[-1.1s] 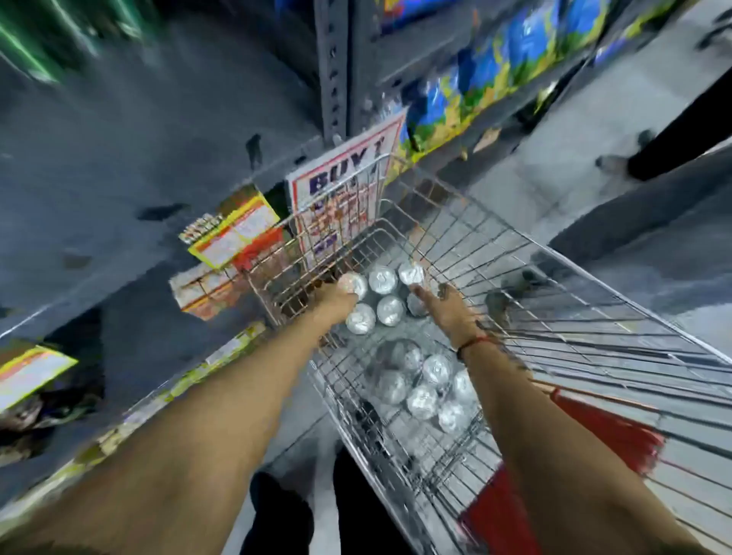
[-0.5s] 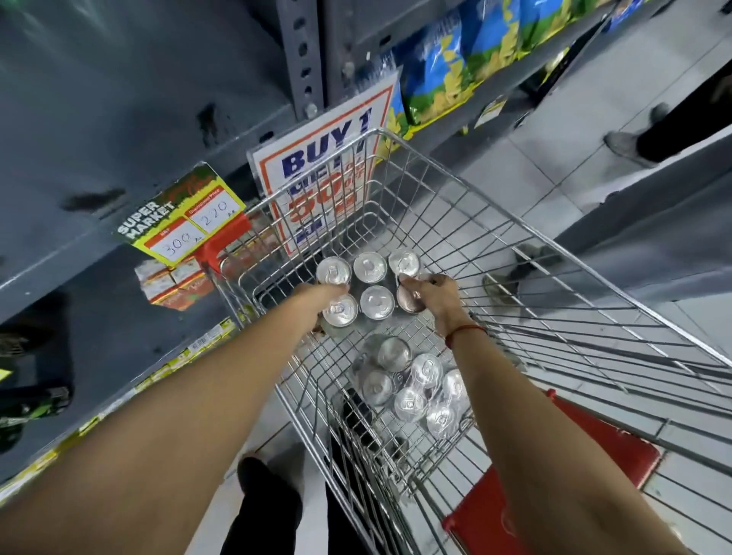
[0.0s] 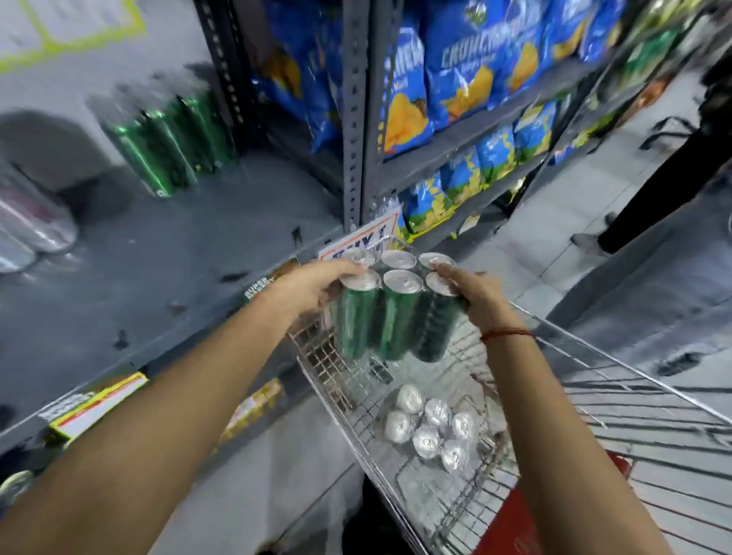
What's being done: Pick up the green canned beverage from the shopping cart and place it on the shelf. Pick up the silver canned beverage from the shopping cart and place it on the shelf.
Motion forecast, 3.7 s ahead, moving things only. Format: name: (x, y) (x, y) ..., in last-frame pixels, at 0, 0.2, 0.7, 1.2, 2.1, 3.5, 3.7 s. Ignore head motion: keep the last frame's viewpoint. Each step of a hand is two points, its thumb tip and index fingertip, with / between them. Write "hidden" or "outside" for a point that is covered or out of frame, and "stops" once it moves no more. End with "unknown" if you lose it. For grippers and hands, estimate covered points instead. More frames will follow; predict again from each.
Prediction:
six-pack of green cans: (399, 304) (381, 297) (256, 277) (105, 259) (244, 205) (269, 247) (269, 247)
six-pack of silver cans: (431, 428) (431, 428) (431, 428) (431, 428) (431, 428) (432, 422) (435, 401)
left hand: (368, 272)/(360, 278) (344, 249)/(324, 259) (198, 233)/(182, 254) (6, 238)/(5, 240) (199, 185)/(183, 208) (410, 400)/(391, 399) (413, 380)/(394, 379)
right hand: (430, 266)/(442, 275) (416, 243)/(427, 250) (281, 209)/(284, 220) (115, 187)/(180, 197) (267, 141)/(295, 164) (456, 433)/(462, 441) (467, 403)/(475, 418)

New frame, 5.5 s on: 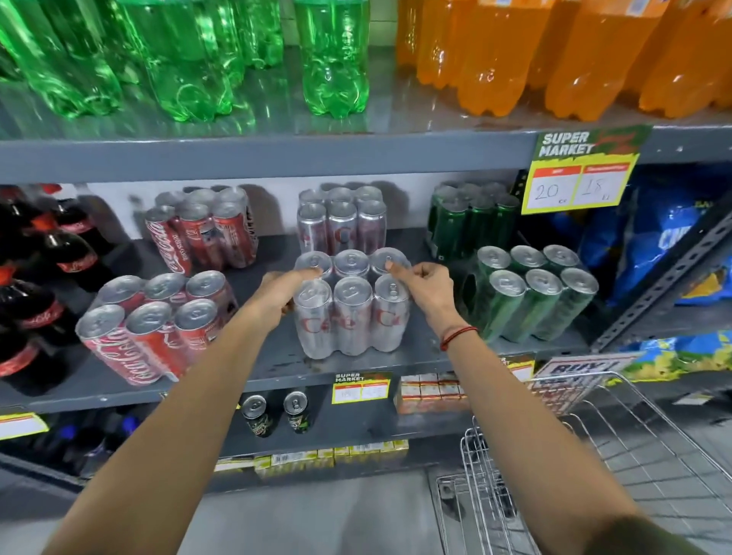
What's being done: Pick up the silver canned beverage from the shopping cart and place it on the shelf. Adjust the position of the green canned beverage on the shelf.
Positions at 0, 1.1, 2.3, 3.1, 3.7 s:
left hand: (324, 269)/(311, 284) (331, 367)/(305, 321) (335, 370)/(304, 329) (492, 343)/(462, 310) (499, 350)/(469, 317)
right hand: (385, 262)/(412, 282) (379, 353)/(396, 323) (389, 362)/(401, 327) (538, 340)/(558, 313) (549, 348)/(564, 317)

